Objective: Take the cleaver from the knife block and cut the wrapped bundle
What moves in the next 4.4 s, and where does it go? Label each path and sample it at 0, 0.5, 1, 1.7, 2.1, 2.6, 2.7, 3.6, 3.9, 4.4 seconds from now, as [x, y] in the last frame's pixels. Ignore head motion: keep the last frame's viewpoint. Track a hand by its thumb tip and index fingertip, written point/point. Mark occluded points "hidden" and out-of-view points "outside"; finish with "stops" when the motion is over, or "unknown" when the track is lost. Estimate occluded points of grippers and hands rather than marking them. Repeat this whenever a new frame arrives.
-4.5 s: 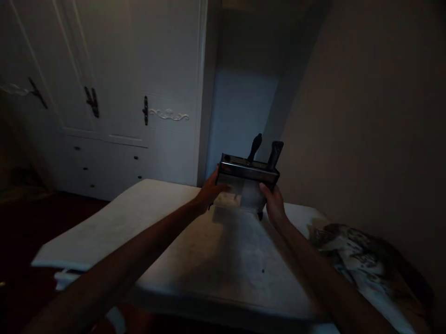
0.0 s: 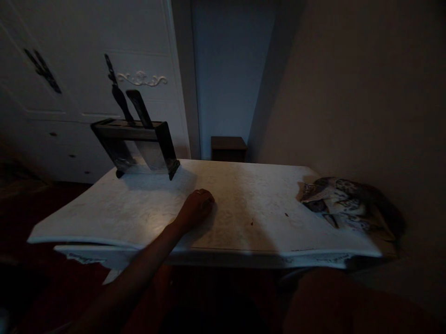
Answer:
patterned cloth bundle: [348, 205] [348, 205] [348, 205] [334, 201] [317, 200] [243, 196] [241, 195] [221, 190] stops
left hand: [209, 203]/[214, 204] [210, 204]/[214, 204] [209, 204]/[215, 204] [211, 203]/[215, 204] [211, 203]/[215, 204] [209, 203]/[213, 202] [208, 201]/[212, 200] [207, 192]/[201, 180] [211, 192]/[209, 183] [195, 188]/[198, 186]

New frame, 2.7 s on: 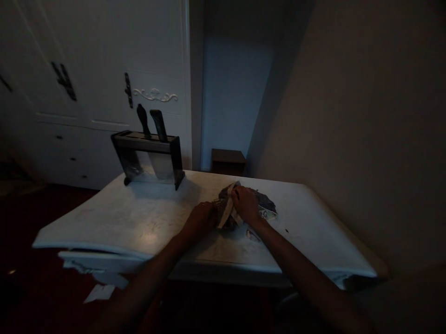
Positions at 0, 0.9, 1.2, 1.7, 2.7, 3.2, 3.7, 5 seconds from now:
patterned cloth bundle: [240, 208] [220, 202] [223, 202] stops
left hand: [213, 213]/[216, 212] [212, 204]/[206, 192] [216, 204]/[213, 195] [201, 200]/[203, 197] [194, 198]/[197, 203] [185, 191]/[188, 195] [158, 142]/[149, 136] [165, 138]/[159, 136]
right hand: [234, 191]/[233, 194] [228, 196]/[230, 187] [229, 195]/[228, 187] [243, 189]/[241, 188] [244, 192]/[247, 193] [246, 191]/[242, 193] [244, 193]/[239, 196] [242, 192]/[239, 198]

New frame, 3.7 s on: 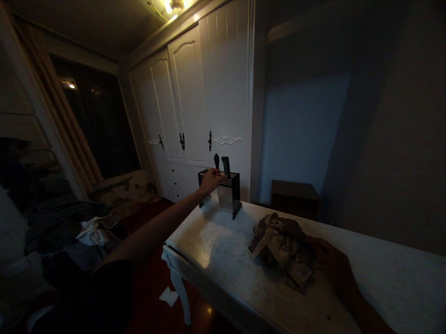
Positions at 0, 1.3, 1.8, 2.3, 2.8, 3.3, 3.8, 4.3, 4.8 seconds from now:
black-handled cleaver: [226, 187] [226, 187] [227, 186] [225, 169] [223, 147] [255, 162] [264, 198] [281, 219] [292, 223]
patterned cloth bundle: [282, 248] [282, 248] [282, 248] [282, 248] [282, 248] [282, 248] [286, 245] [292, 248] [300, 252]
right hand: [310, 240]/[304, 242] [307, 238]/[304, 245] [306, 239]/[305, 247] [306, 238]/[304, 247] [306, 239]/[304, 247] [306, 240]/[311, 233] [314, 236]/[311, 239] [318, 231]/[314, 234] [318, 234]/[318, 233]

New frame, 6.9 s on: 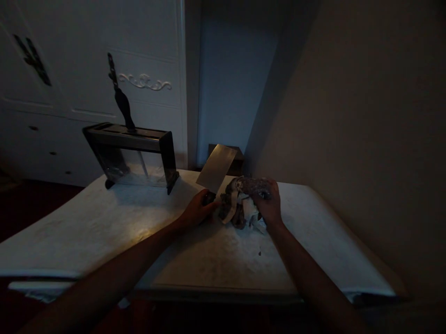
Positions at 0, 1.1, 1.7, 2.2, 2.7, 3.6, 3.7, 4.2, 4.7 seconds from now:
black-handled cleaver: [216, 171] [229, 175] [237, 174] [243, 174] [228, 183] [226, 178] [225, 178] [223, 188] [229, 186]
patterned cloth bundle: [244, 201] [230, 196] [229, 200] [231, 199] [242, 197] [236, 202] [236, 201] [238, 199] [245, 197]
left hand: [223, 202]/[215, 201] [221, 212]/[221, 205] unknown
right hand: [251, 193]/[257, 183] [234, 190]/[234, 169] [211, 199]/[220, 180] [222, 196]/[216, 181] [249, 178]/[250, 165] [220, 199]/[226, 176] [220, 199]/[224, 177] [232, 188]/[238, 170] [250, 177]/[258, 169]

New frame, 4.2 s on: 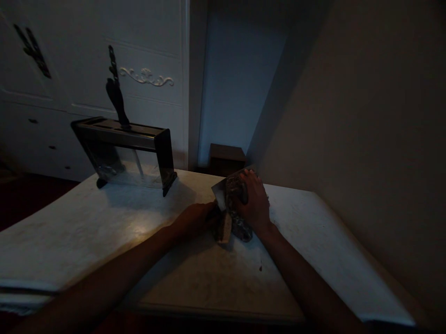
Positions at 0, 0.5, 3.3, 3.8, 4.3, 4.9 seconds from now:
black-handled cleaver: [222, 192] [229, 191] [230, 182] [231, 172] [226, 170] [231, 177]
patterned cloth bundle: [238, 206] [246, 204] [241, 209] [235, 214] [228, 219] [221, 223]
left hand: [218, 218]/[218, 212] [218, 218]/[219, 214] [219, 215]/[219, 209] [216, 212]/[214, 210] [214, 206]/[210, 200] [208, 210]/[213, 198]
right hand: [233, 193]/[240, 174] [253, 183]/[262, 174] [251, 187]/[240, 192] unknown

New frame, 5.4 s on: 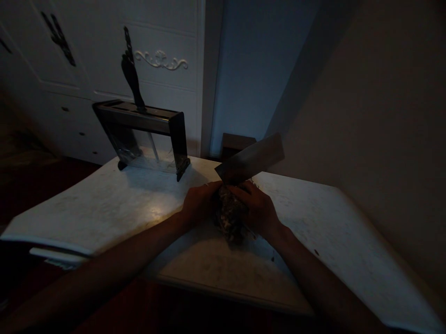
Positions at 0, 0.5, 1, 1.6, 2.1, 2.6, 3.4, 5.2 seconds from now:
black-handled cleaver: [245, 162] [240, 157] [248, 165] [238, 156] [233, 158] [236, 163] [244, 170] [243, 174]
patterned cloth bundle: [234, 213] [234, 212] [233, 214] [233, 212] [234, 207] [232, 210] [235, 213] [265, 191]
left hand: [216, 196]/[224, 183] [219, 194]/[222, 182] [216, 197]/[225, 186] [221, 193]/[223, 183] [227, 191]/[220, 194] [223, 201]/[218, 199] [225, 209]/[223, 206] [229, 185]/[221, 197]
right hand: [238, 203]/[227, 187] [237, 205]/[230, 186] [233, 203]/[226, 188] [233, 205]/[229, 188] [237, 203]/[241, 183] [235, 205]/[231, 185] [233, 210]/[226, 193] [275, 176]/[271, 177]

